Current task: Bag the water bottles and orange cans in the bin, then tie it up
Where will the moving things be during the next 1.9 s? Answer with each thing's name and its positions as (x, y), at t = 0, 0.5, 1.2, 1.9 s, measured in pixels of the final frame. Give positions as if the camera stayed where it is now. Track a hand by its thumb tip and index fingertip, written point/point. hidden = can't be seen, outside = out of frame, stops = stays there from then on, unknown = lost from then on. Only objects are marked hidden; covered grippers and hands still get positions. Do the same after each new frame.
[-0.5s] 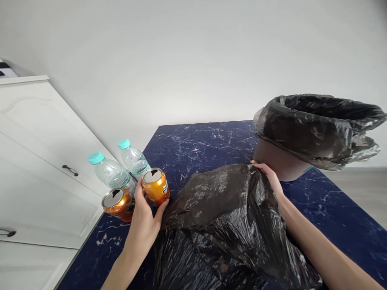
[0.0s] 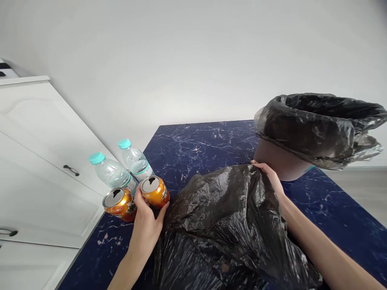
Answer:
orange Mirinda can: (155, 192) (143, 184) stops
left hand: (167, 201)/(141, 182) (176, 221)/(173, 198) (173, 203)/(168, 187) (174, 241)/(182, 240)

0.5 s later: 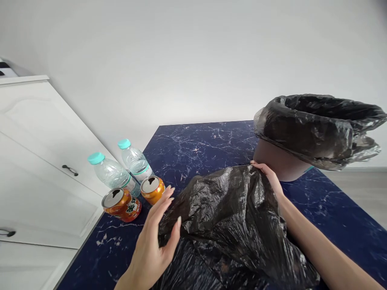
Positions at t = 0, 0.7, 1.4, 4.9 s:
loose black plastic bag: (233, 230) (231, 229) (234, 230) (222, 237)
left hand: (176, 220)/(173, 198) (173, 203)/(168, 187) (174, 241)/(182, 239) (203, 219)/(208, 202)
right hand: (252, 164)/(254, 162) (253, 164)/(251, 162) (253, 164)/(251, 162) (264, 212)/(268, 207)

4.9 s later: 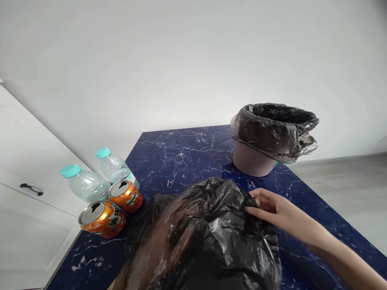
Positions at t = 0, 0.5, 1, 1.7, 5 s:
loose black plastic bag: (209, 238) (215, 245) (226, 240) (220, 236) (203, 242)
right hand: (243, 208)/(247, 204) (271, 216)/(267, 205) (263, 243)/(246, 215) (238, 234)/(240, 201) (257, 228)/(262, 243)

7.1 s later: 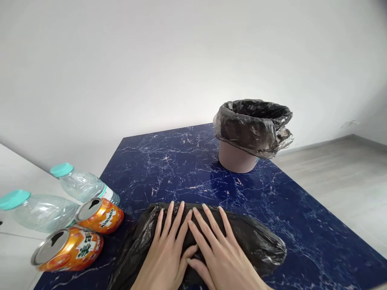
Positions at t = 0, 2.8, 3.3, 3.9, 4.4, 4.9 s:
loose black plastic bag: (200, 240) (237, 235) (238, 238) (247, 240) (242, 230) (288, 213)
left hand: (189, 240)/(194, 213) (204, 277)/(220, 254) (212, 245)/(220, 215) (201, 236)/(208, 210) (196, 235)/(196, 207) (189, 260)/(183, 224)
right hand: (189, 256)/(185, 220) (252, 237)/(229, 247) (252, 246)/(264, 204) (192, 251)/(201, 209) (214, 225)/(214, 199) (256, 204)/(254, 186)

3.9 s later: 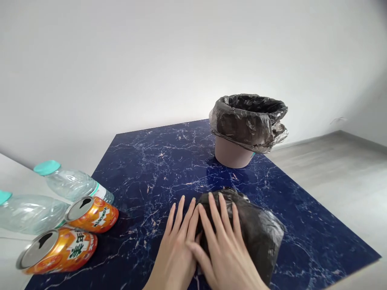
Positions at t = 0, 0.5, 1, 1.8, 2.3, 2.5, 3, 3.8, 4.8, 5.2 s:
loose black plastic bag: (242, 234) (237, 224) (281, 206) (287, 204) stops
left hand: (197, 232)/(204, 206) (192, 231)/(191, 203) (185, 256)/(178, 221) (181, 250)/(180, 221) (196, 201)/(190, 184) (198, 191)/(192, 176) (200, 194)/(197, 178) stops
right hand: (188, 247)/(196, 205) (209, 220)/(210, 195) (250, 198)/(249, 180) (204, 203)/(199, 186) (200, 182)/(191, 174) (202, 180)/(194, 172) (199, 179)/(194, 175) (199, 181)/(193, 177) stops

